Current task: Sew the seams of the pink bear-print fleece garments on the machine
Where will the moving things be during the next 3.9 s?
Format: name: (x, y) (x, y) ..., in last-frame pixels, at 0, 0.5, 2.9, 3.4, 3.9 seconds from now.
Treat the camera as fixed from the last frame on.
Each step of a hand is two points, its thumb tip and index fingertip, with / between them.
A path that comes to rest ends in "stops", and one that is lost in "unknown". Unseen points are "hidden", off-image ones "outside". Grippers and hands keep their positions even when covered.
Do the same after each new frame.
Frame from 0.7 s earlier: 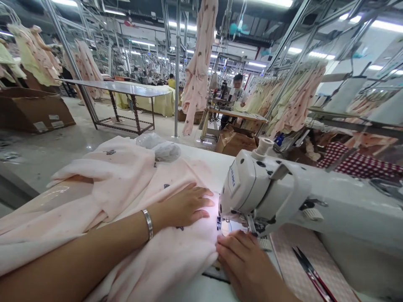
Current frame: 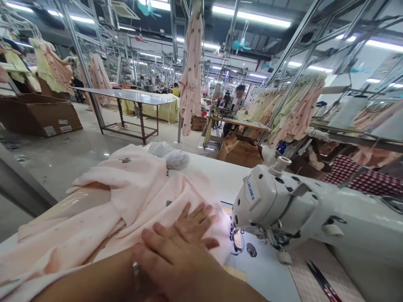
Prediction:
pink bear-print fleece garment: (148, 210) (129, 214) (153, 211) (153, 263) (154, 277)
left hand: (215, 240)/(216, 214) (216, 276)/(218, 252) (224, 235)/(225, 236) outside (233, 283)/(233, 264)
right hand: outside/(136, 247) outside/(95, 273) (244, 233)/(247, 232) (245, 256)/(252, 265) (239, 300)/(236, 257)

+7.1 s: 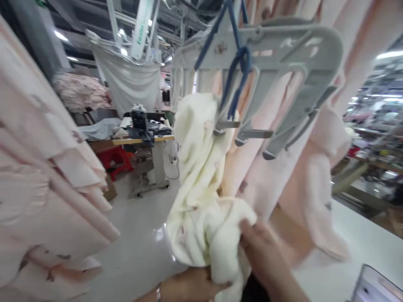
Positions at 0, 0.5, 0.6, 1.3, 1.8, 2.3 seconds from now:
pale yellow printed fleece garment: (201, 197) (222, 168) (217, 169) (239, 185) (235, 181) (251, 196)
left hand: (227, 289)/(230, 258) (310, 164)/(311, 174) (340, 216)/(310, 192) (252, 170)/(270, 166) (331, 207)/(328, 192) (305, 187)/(295, 180)
right hand: (243, 215)/(224, 210) (339, 275)/(348, 259) (360, 272)/(351, 263) outside outside outside

